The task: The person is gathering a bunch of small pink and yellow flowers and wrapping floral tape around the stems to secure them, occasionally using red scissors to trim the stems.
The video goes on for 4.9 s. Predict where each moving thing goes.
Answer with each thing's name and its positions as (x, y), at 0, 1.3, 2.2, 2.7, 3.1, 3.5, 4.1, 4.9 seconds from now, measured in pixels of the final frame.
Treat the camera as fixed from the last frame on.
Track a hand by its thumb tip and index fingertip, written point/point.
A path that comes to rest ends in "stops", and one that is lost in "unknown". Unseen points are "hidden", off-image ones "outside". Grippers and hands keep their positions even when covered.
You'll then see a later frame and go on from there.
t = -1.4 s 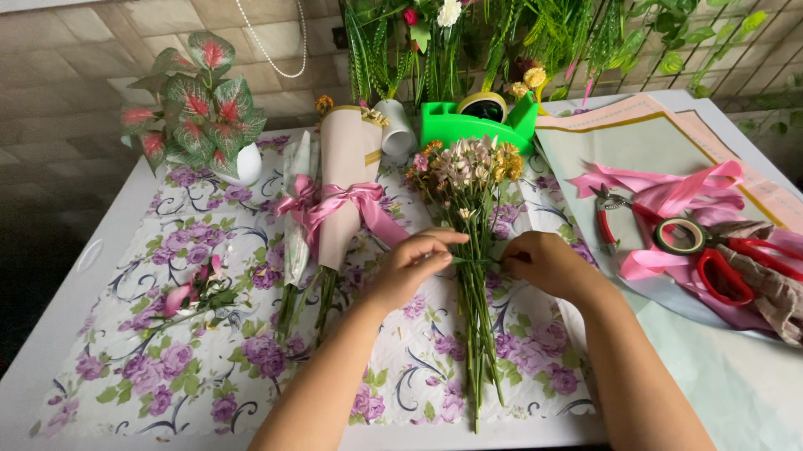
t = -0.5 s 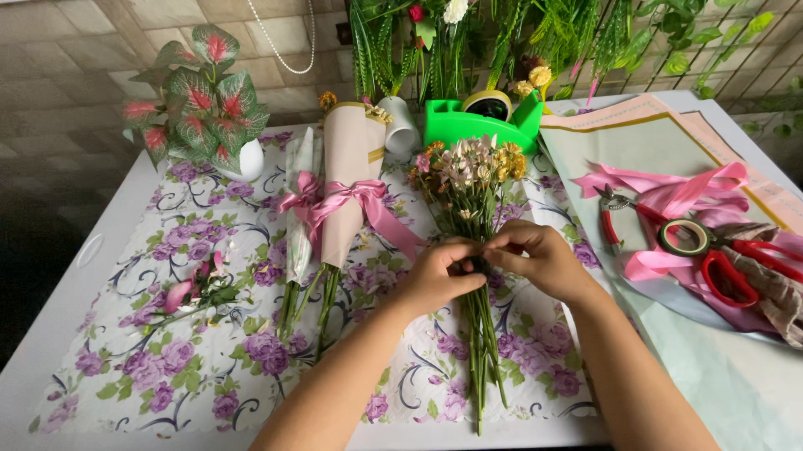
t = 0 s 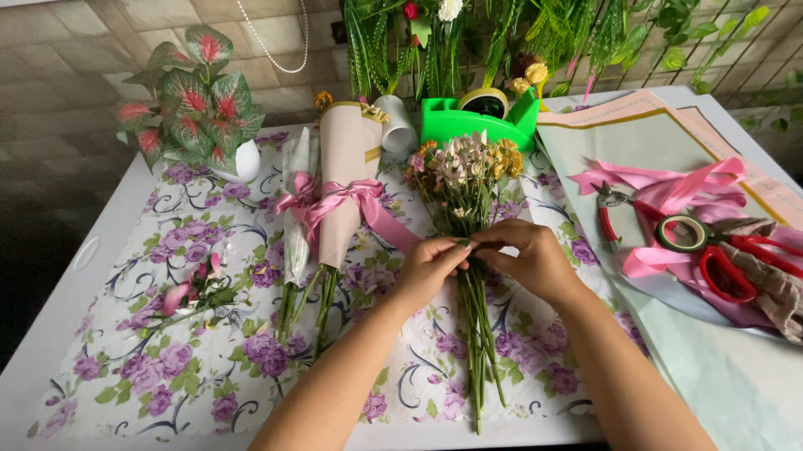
left hand: (468, 248)/(473, 249) (471, 262)/(476, 252) (463, 252)/(467, 245) (446, 254)/(455, 235) (443, 261)/(454, 241) (442, 267)/(450, 263) (454, 268)/(454, 269) (441, 254)/(431, 269)
right hand: (479, 254)/(473, 234) (468, 266)/(472, 252) (482, 263)/(486, 259) (511, 255)/(512, 256) (521, 261)/(522, 263) (514, 263)/(514, 257) (491, 268)/(486, 260) (499, 258)/(495, 257)

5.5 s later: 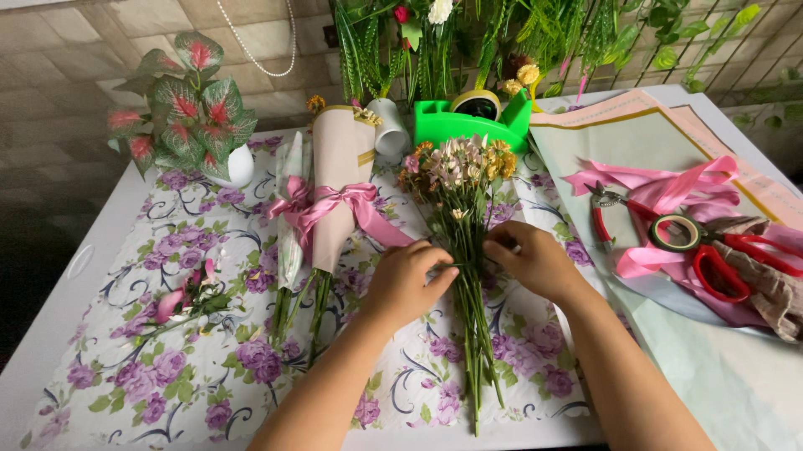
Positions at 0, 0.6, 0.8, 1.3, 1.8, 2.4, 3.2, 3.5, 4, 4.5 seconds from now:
strip of green floral tape: (469, 263) (468, 263) (474, 265) (470, 253) (468, 246) (469, 257) (477, 262) (472, 259) stops
left hand: (454, 272)/(450, 263) (441, 255)/(440, 262) (459, 258)/(471, 269) (477, 266)/(477, 264) (465, 254)/(464, 239) (470, 257)/(473, 249) (466, 262)/(478, 265) (460, 260)/(471, 257) (455, 250)/(455, 239) (441, 263)/(444, 248)
right hand: (486, 248)/(488, 241) (495, 261)/(496, 263) (486, 264)/(491, 262) (476, 246)/(474, 250) (479, 246)/(476, 242) (459, 267)/(460, 247) (468, 262)/(457, 245) (469, 269)/(466, 259) (490, 252)/(488, 251) (502, 261)/(503, 260)

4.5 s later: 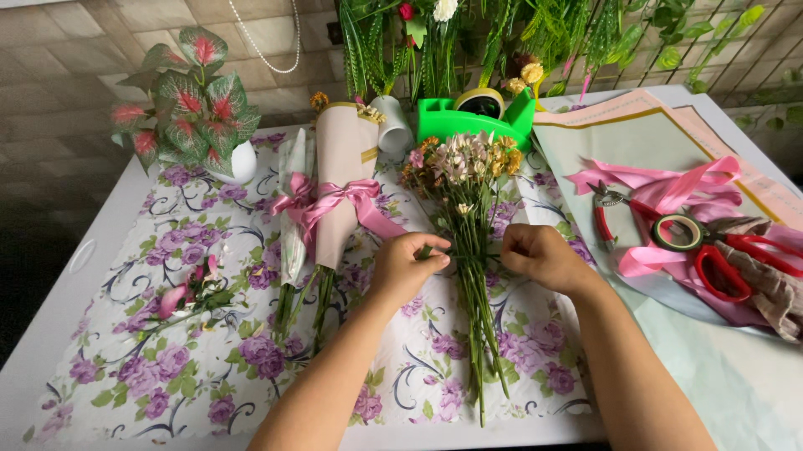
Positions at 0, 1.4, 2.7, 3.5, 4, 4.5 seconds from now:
left hand: (444, 260)/(446, 246) (471, 282)/(474, 244) (458, 262)/(462, 258) (473, 270)/(472, 265) (476, 268)/(475, 263) (477, 278)/(474, 262)
right hand: (504, 259)/(505, 258) (494, 243)/(495, 235) (485, 280)/(486, 274) (484, 271)/(474, 265) (488, 269)/(477, 264) (480, 266)/(482, 256)

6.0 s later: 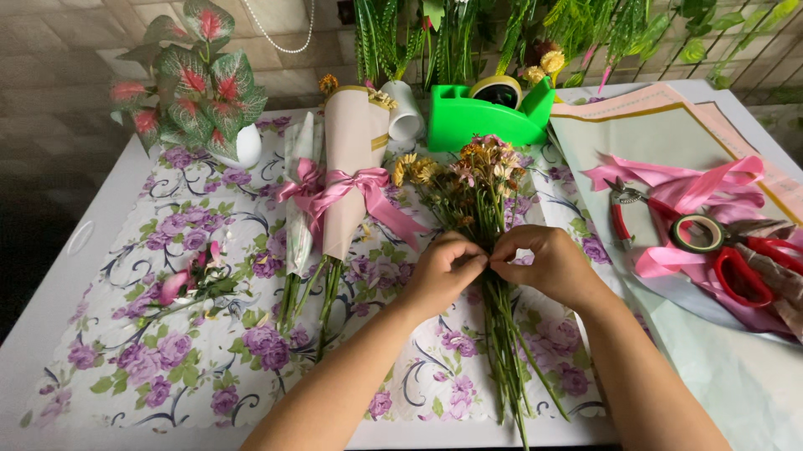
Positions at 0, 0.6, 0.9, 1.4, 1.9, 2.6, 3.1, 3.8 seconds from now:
left hand: (485, 260)/(484, 257) (481, 260)/(476, 261) (483, 266)/(474, 263) (472, 252)/(468, 271) (481, 255)/(472, 264) (456, 275)/(452, 273) (461, 268)/(461, 263) (487, 257)/(490, 257)
right hand: (494, 267)/(494, 263) (491, 262)/(499, 246) (489, 260)/(503, 241) (494, 256)/(489, 249) (492, 260)/(488, 258) (512, 265)/(512, 267) (509, 259)/(509, 262) (499, 260)/(498, 256)

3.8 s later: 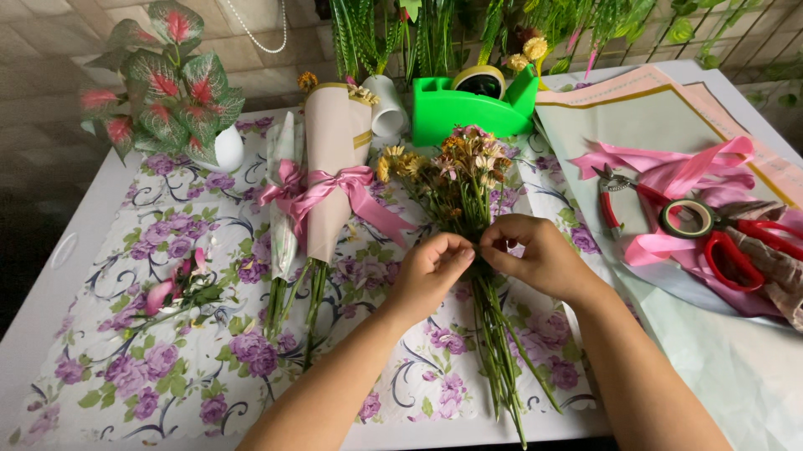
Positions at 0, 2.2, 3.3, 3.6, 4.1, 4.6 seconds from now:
red scissors: (740, 243) hidden (531, 267) (638, 249) (693, 281) (708, 291)
strip of green floral tape: (477, 253) (465, 269) (463, 274) (462, 276) (462, 276) (469, 278)
left hand: (473, 253)/(476, 252) (465, 254)/(459, 251) (442, 232)/(439, 238) (427, 247)/(410, 247) (420, 250)/(417, 235) (457, 289)/(455, 276)

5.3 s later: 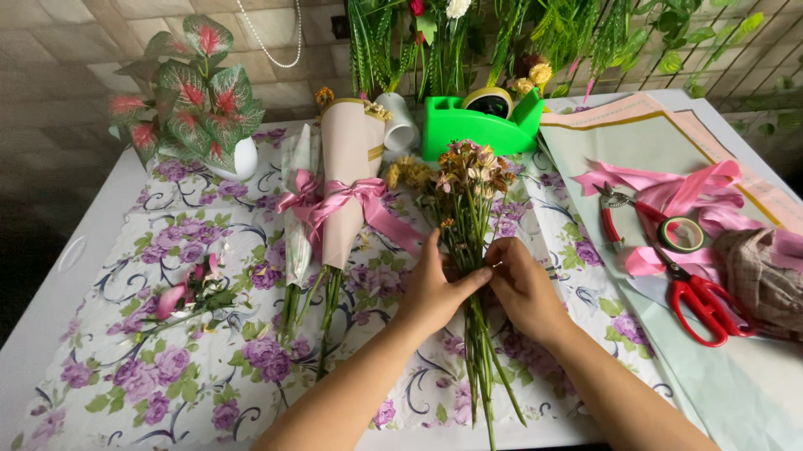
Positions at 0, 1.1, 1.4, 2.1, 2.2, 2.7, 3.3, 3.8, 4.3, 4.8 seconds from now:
bunch of pink and yellow flowers: (468, 248) (544, 250) (541, 251) (497, 218) (498, 220) (484, 217) (482, 229) (517, 244) (518, 228) (546, 240)
strip of green floral tape: (474, 276) (526, 307) (525, 304) (491, 264) (492, 265) (481, 266) (483, 261) (510, 285) (509, 274) (532, 278)
left hand: (493, 265)/(437, 228) (561, 335)/(521, 288) (556, 331)/(537, 330) (514, 307)/(500, 301) (509, 310)/(502, 305) (483, 316)/(493, 305) (488, 308)/(493, 303) (517, 329)/(512, 344) (526, 331)/(512, 346) (538, 340)/(530, 345)
right hand: (493, 271)/(490, 255) (534, 248)/(503, 249) (538, 251)/(508, 246) (516, 269)/(518, 264) (520, 271)/(521, 267) (516, 282)/(503, 264) (524, 267)/(518, 270) (493, 292)/(481, 294) (505, 303)/(477, 294) (517, 272)/(502, 269)

